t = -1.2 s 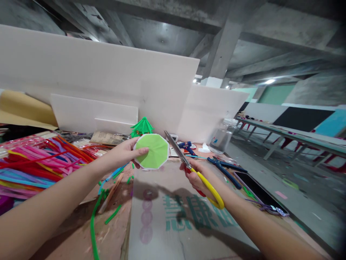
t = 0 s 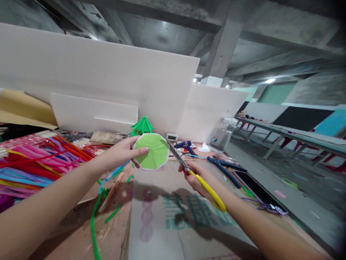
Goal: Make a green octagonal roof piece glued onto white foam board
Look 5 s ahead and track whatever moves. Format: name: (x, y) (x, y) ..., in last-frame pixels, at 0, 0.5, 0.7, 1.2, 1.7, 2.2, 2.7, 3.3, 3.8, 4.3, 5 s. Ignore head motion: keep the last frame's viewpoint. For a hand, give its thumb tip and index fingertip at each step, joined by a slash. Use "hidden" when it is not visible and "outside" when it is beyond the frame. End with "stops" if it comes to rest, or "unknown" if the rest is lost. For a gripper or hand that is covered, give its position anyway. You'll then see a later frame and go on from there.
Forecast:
left hand: (152, 149)/(153, 144) (150, 149)/(153, 143) (149, 149)/(152, 142) (150, 152)/(153, 147) (151, 152)/(154, 147) (150, 152)/(153, 147) (150, 156)/(149, 148) (149, 150)/(151, 146) (152, 149)/(151, 147) (153, 148)/(152, 148) (154, 152)/(154, 149)

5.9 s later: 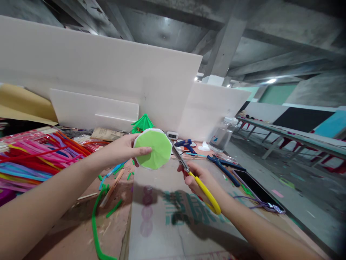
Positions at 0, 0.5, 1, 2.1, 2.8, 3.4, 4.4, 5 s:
green paper octagon on white foam board: (153, 149) (155, 151) (151, 149) (151, 150) (151, 151) (149, 149) (149, 162) (152, 147)
scissors with yellow and red handles: (191, 174) (192, 174) (192, 174) (190, 175) (189, 176) (188, 174) (171, 187) (171, 187)
left hand: (153, 150)/(154, 148) (152, 157)/(154, 150) (151, 145)/(152, 144) (153, 147)/(152, 146) (150, 147)/(152, 146) (148, 147)/(150, 144) (151, 160)/(153, 159) (149, 147)/(150, 143)
right hand: (183, 179)/(179, 173) (191, 180)/(179, 170) (188, 180)/(178, 172) (184, 180)/(177, 173) (180, 181)/(177, 175) (185, 176)/(177, 172) (179, 153)/(177, 157) (186, 185)/(184, 185)

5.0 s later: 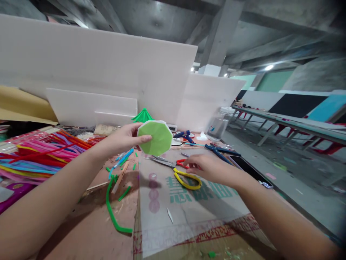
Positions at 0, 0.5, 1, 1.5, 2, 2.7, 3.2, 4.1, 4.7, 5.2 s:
green paper octagon on white foam board: (155, 138) (154, 136) (150, 130) (149, 130) (150, 131) (149, 130) (150, 131) (145, 125) (155, 135) (152, 137)
scissors with yellow and red handles: (180, 170) (180, 170) (180, 170) (180, 170) (180, 170) (180, 170) (180, 170) (180, 170) (184, 160) (186, 155)
left hand: (153, 137)/(153, 135) (151, 136)/(152, 132) (148, 131)/(148, 127) (146, 130)/(148, 126) (147, 132)/(149, 128) (147, 131)/(149, 127) (147, 131)/(149, 128) (142, 125)/(142, 123) (152, 132)/(152, 135) (152, 134)/(151, 132)
right hand: (187, 170)/(185, 170) (166, 211)/(166, 213) (148, 156)/(146, 157) (156, 143)/(154, 144) (157, 157)/(158, 155) (163, 158)/(163, 155) (155, 154)/(156, 151) (164, 176)/(165, 179) unknown

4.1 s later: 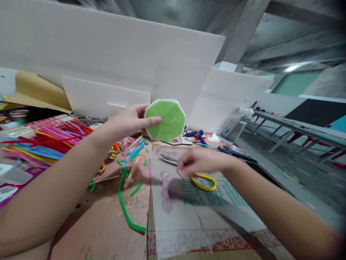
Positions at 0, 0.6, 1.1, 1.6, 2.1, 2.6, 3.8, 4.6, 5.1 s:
green paper octagon on white foam board: (165, 120) (175, 132) (171, 133) (173, 130) (174, 130) (172, 131) stops
scissors with yellow and red handles: (198, 178) (200, 164) (201, 156) (228, 141) (216, 153) (215, 155) hidden (216, 156) (214, 156)
left hand: (163, 120)/(161, 118) (174, 129)/(170, 131) (172, 131)/(169, 129) (173, 124)/(171, 122) (177, 127)/(171, 122) (174, 129)/(170, 125) stops

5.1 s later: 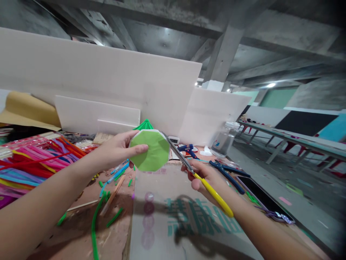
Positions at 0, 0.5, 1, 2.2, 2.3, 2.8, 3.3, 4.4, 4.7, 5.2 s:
green paper octagon on white foam board: (150, 150) (150, 151) (149, 150) (150, 152) (150, 153) (150, 154) (159, 153) (147, 159) (146, 160) (145, 150)
scissors with yellow and red handles: (196, 175) (195, 175) (197, 172) (194, 177) (194, 177) (194, 177) (200, 167) (188, 182) (189, 182) (189, 179)
left hand: (151, 147)/(151, 143) (150, 146)/(150, 144) (150, 146)/(151, 140) (151, 147)/(149, 147) (151, 148)/(149, 148) (151, 149)/(152, 147) (147, 149)/(160, 151) (149, 151)/(151, 149) (149, 153)/(152, 148) (149, 142)/(148, 138)
right hand: (184, 182)/(182, 173) (182, 182)/(182, 172) (190, 180)/(183, 169) (193, 187)/(181, 174) (192, 187)/(181, 175) (192, 188)/(182, 175) (196, 167)/(186, 161) (185, 189)/(175, 180) (185, 189)/(176, 181) (186, 185)/(177, 178)

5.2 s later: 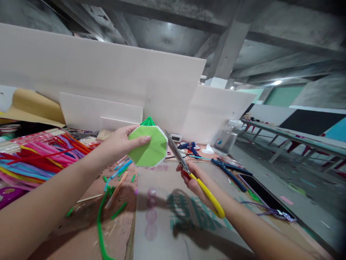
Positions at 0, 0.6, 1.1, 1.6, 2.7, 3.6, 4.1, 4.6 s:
green paper octagon on white foam board: (148, 147) (150, 151) (150, 151) (152, 154) (151, 152) (154, 147) (166, 170) (169, 173)
scissors with yellow and red handles: (191, 176) (191, 176) (192, 177) (194, 176) (194, 177) (196, 169) (192, 171) (193, 179)
left hand: (152, 138)/(151, 135) (157, 141)/(153, 141) (156, 142)/(153, 141) (158, 145)/(156, 145) (158, 143)/(156, 142) (156, 143)/(154, 140) (170, 164)/(167, 159) (170, 177)/(166, 167)
right hand: (189, 181)/(179, 174) (187, 182)/(179, 175) (183, 181)/(179, 176) (194, 181)/(181, 176) (190, 184)/(180, 176) (188, 170)/(182, 165) (180, 169)/(180, 163) (183, 179)/(185, 167)

